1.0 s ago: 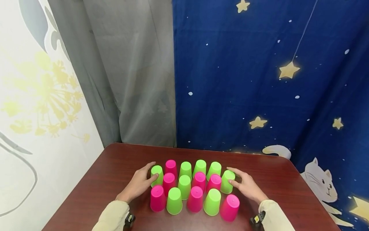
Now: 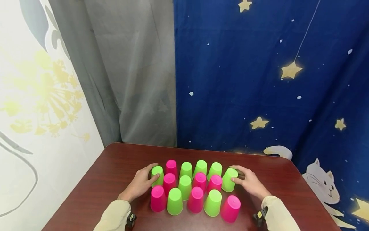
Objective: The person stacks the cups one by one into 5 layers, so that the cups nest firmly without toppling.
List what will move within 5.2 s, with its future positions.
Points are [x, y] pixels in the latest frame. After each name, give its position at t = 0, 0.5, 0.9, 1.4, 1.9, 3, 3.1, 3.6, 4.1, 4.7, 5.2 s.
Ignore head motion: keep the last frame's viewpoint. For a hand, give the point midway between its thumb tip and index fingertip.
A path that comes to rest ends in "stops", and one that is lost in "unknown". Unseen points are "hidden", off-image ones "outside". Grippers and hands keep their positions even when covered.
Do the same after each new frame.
green plastic cup: [229, 180] [230, 170] [224, 162] [220, 156] [218, 156] [216, 155] [216, 155] [209, 153] [202, 154] stops
right hand: [227, 174] [227, 165] [221, 157] [218, 152] [216, 151] [215, 150] [214, 150] [207, 149] [200, 151] [199, 149] [213, 150]

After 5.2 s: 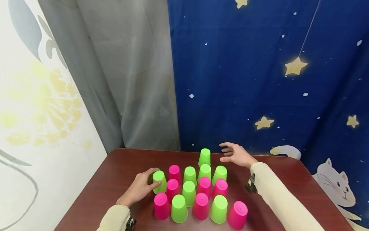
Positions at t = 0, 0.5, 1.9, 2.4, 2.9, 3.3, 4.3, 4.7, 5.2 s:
green plastic cup: [160, 181] [160, 175] [177, 161] [182, 161] [186, 159] [187, 160] [191, 159] stops
left hand: [158, 178] [158, 169] [175, 158] [180, 157] [185, 155] [186, 155] [189, 153] [186, 152] [177, 154]
right hand: [217, 153] [230, 180] [236, 214] [233, 211] [235, 211] [234, 212] [234, 212] [235, 212] [234, 206]

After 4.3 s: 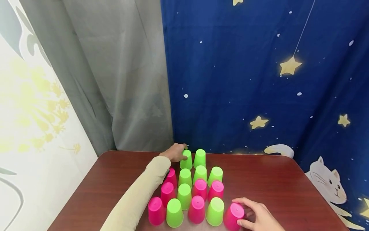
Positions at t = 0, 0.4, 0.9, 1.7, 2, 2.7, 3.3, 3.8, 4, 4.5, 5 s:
pink plastic cup: [234, 216] [234, 217] [234, 213] [235, 192] [234, 184] [230, 173] [225, 165] [221, 161] [219, 160] [215, 159] [214, 159]
left hand: [184, 155] [181, 153] [172, 156] [154, 183] [151, 193] [154, 201] [153, 205] stops
right hand: [231, 213] [231, 213] [231, 207] [233, 187] [231, 179] [228, 167] [222, 160] [219, 156] [217, 155] [213, 155] [212, 155]

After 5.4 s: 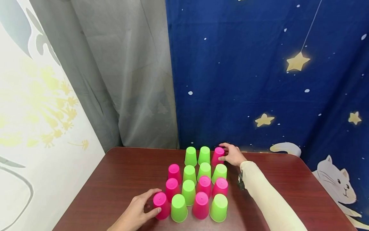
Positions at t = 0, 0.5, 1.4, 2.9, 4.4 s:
pink plastic cup: [161, 206] [159, 204] [154, 184] [167, 163] [178, 157]
left hand: [159, 201] [156, 199] [151, 180] [164, 158] [175, 152]
right hand: [216, 153] [222, 149] [227, 167] [219, 204] [215, 204]

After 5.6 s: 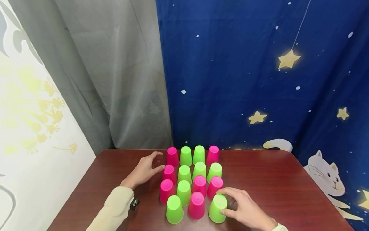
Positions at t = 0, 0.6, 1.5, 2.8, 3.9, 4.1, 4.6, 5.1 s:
green plastic cup: [218, 209] [228, 204] [231, 172] [227, 158] stops
green plastic cup: [175, 209] [175, 209] [175, 210] [175, 210] [174, 210] [173, 204] [172, 184] [172, 168]
left hand: [160, 161] [157, 182] [172, 207] [174, 209] [174, 206] [171, 200] [169, 179] [169, 162]
right hand: [214, 204] [225, 199] [228, 168] [226, 152] [230, 150] [231, 151] [227, 159] [220, 174]

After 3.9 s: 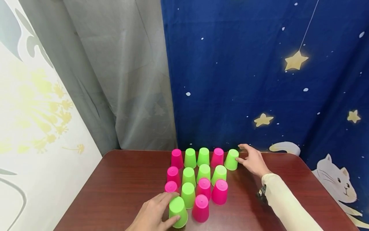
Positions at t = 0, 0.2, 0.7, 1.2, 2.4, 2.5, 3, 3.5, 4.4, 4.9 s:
green plastic cup: [178, 212] [177, 206] [175, 186] [176, 170] [182, 146] stops
left hand: [177, 208] [175, 202] [173, 180] [173, 163] [179, 140] [180, 140] [181, 139] [181, 139] [175, 142] [168, 159]
right hand: [235, 152] [236, 154] [232, 161] [224, 176] [217, 186] stops

